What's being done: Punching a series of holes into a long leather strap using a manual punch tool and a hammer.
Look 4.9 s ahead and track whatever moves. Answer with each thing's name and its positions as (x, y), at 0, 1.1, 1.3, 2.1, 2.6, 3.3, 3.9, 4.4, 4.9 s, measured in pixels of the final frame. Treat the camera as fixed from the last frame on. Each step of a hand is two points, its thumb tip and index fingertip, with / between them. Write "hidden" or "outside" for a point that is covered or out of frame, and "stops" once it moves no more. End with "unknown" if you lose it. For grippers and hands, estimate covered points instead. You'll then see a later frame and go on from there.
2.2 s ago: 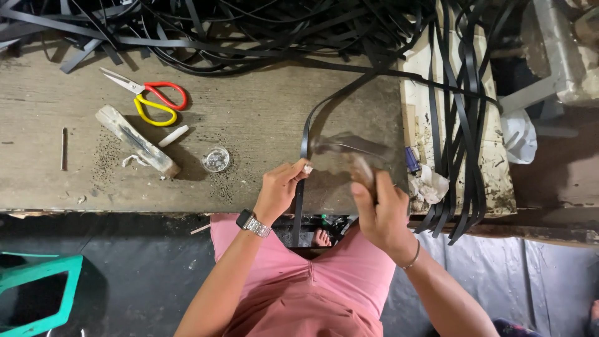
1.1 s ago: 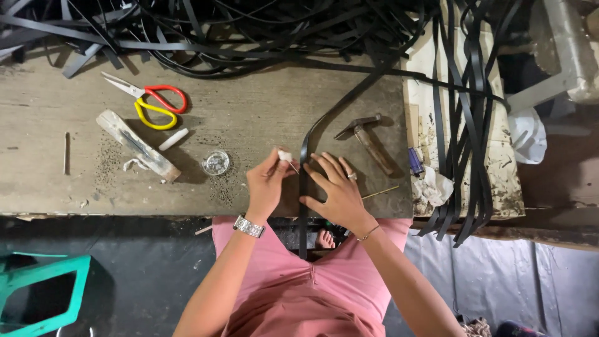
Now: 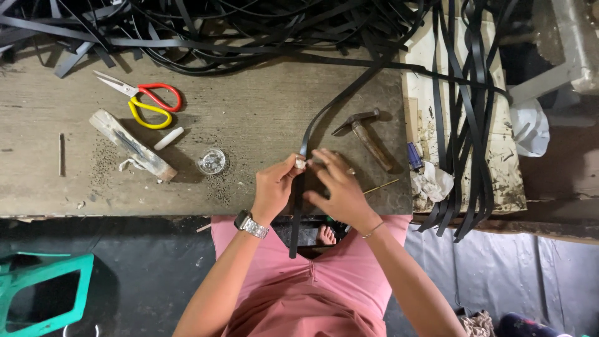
wooden-handled hammer: (368, 139) (334, 176) (358, 157) (367, 144) stops
small punch tool with white wrapping: (300, 164) (307, 172) (306, 170) (269, 155) (307, 182) (299, 195) (274, 171) (296, 161) (301, 164)
long black leather strap: (328, 109) (331, 109) (329, 109) (334, 105) (350, 115) (304, 107) (321, 96) (314, 91) (316, 90)
left hand: (299, 168)/(301, 155) (300, 175)/(307, 160) (299, 174)/(303, 159) (267, 157)/(269, 146) (311, 187)/(308, 172) (303, 200)/(298, 187) (275, 175)/(274, 164) (295, 167)/(294, 153) (300, 170)/(299, 156)
right hand: (307, 189)/(315, 162) (334, 199)/(350, 192) (351, 175)/(364, 175) (296, 192)/(303, 160) (335, 146)/(333, 135) (300, 178)/(289, 163) (287, 208)/(299, 169) (295, 202)/(302, 162) (294, 203)/(304, 164)

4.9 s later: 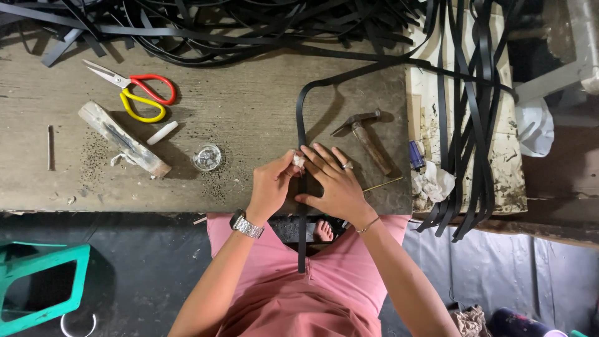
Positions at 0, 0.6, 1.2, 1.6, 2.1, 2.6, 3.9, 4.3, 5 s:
wooden-handled hammer: (368, 141) (366, 139) (359, 181) (361, 146) (363, 147) (363, 147) (330, 172) (361, 140) (363, 143)
small punch tool with white wrapping: (299, 161) (307, 171) (308, 173) (307, 172) (289, 152) (293, 155) (305, 167) (305, 165) (287, 153)
left hand: (298, 167)/(297, 152) (302, 175)/(309, 164) (301, 176)/(309, 167) (300, 175)/(308, 164) (292, 160)/(288, 146) (291, 160)/(288, 145) (297, 172)/(306, 159) (296, 170)/(305, 157) (284, 158)/(279, 142)
right hand: (291, 201)/(302, 161) (362, 152)/(373, 152) (351, 199)/(356, 199) (356, 160)/(370, 153) (297, 195)/(302, 164) (296, 197)/(301, 166) (337, 187)/(348, 179) (360, 152)/(370, 140) (294, 193)/(301, 164)

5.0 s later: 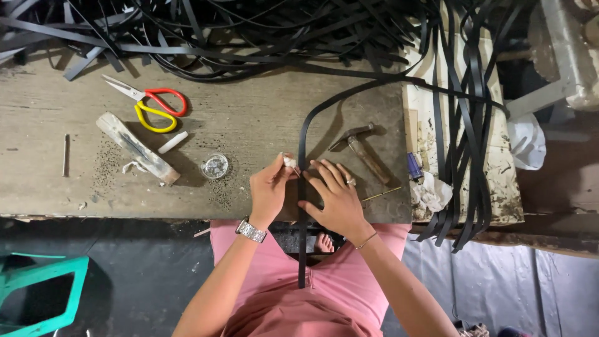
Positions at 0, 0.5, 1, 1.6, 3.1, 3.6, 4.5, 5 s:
wooden-handled hammer: (362, 154) (362, 154) (362, 147) (338, 175) (360, 157) (360, 157) (337, 177) (351, 166)
small punch tool with white wrapping: (290, 163) (297, 168) (305, 174) (307, 175) (295, 167) (302, 171) (306, 175) (306, 175)
left hand: (287, 168)/(283, 153) (297, 171)/(299, 159) (297, 178)/(304, 166) (297, 179)/(307, 167) (294, 170)/(293, 156) (297, 175)/(303, 163) (296, 178)/(307, 167) (296, 178)/(301, 162)
right hand: (297, 202)/(304, 174) (297, 202)/(305, 175) (358, 164)/(365, 159) (345, 197)/(350, 188) (296, 205)/(303, 173) (313, 190)/(322, 169) (337, 197)/(348, 198) (341, 179)/(353, 171)

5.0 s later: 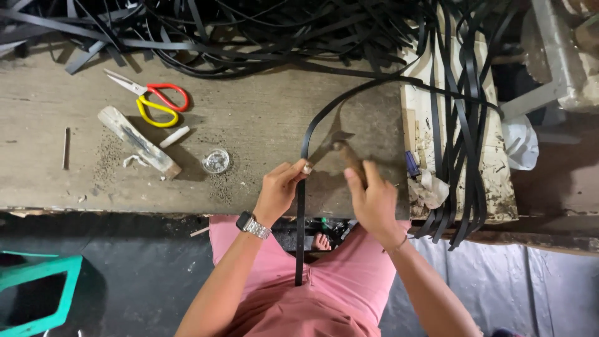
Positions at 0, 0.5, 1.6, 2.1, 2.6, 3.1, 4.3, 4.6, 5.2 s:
wooden-handled hammer: (352, 160) (360, 149) (360, 149) (366, 143) (338, 171) (352, 159) (354, 149) stops
small punch tool with white wrapping: (307, 169) (303, 165) (300, 162) (305, 166) (306, 169) (307, 168) (277, 153) (280, 153) (290, 157)
left hand: (297, 172)/(302, 156) (296, 168)/(299, 155) (299, 165)/(302, 153) (298, 169)/(305, 156) (298, 171)/(307, 159) (297, 172)/(304, 157) (278, 156)/(277, 141) (282, 156)/(280, 142) (291, 162)/(288, 149)
right hand: (342, 173)/(353, 166) (298, 186)/(304, 159) (298, 195)/(305, 167) (365, 157)/(374, 149) (336, 192)/(346, 176) (346, 175)/(358, 161) (325, 175)/(327, 148) (318, 178)/(324, 146) (310, 187)/(313, 164)

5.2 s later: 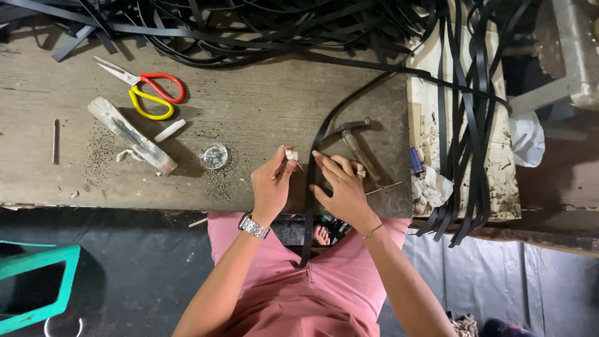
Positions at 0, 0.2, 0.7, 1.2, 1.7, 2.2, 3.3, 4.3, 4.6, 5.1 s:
small punch tool with white wrapping: (291, 155) (291, 155) (291, 155) (289, 155) (290, 155) (298, 159) (311, 168) (309, 168) (306, 163) (287, 157)
long black leather strap: (333, 113) (333, 113) (334, 114) (324, 111) stops
left hand: (292, 161)/(289, 147) (292, 160)/(289, 147) (293, 160)/(288, 146) (289, 159)/(285, 146) (292, 161)/(287, 148) (298, 165)/(294, 151) (301, 172)/(309, 160) (300, 172)/(309, 160) (301, 167)/(302, 154) (295, 160)/(283, 148)
right hand: (311, 186)/(315, 162) (312, 185)/(312, 159) (289, 191)/(309, 158) (301, 203)/(307, 161) (305, 203)/(303, 160) (304, 203)/(302, 162) (356, 166)/(366, 167) (357, 162)/(367, 150) (302, 186)/(311, 166) (305, 189)/(302, 169)

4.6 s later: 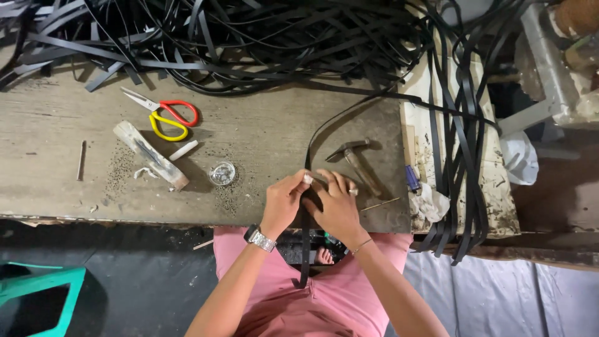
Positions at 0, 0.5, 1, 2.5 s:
small punch tool with white wrapping: (308, 179) (290, 173) stops
left hand: (303, 183)/(303, 170) (297, 175)/(286, 165) (289, 178)/(285, 168) (298, 189)/(302, 185)

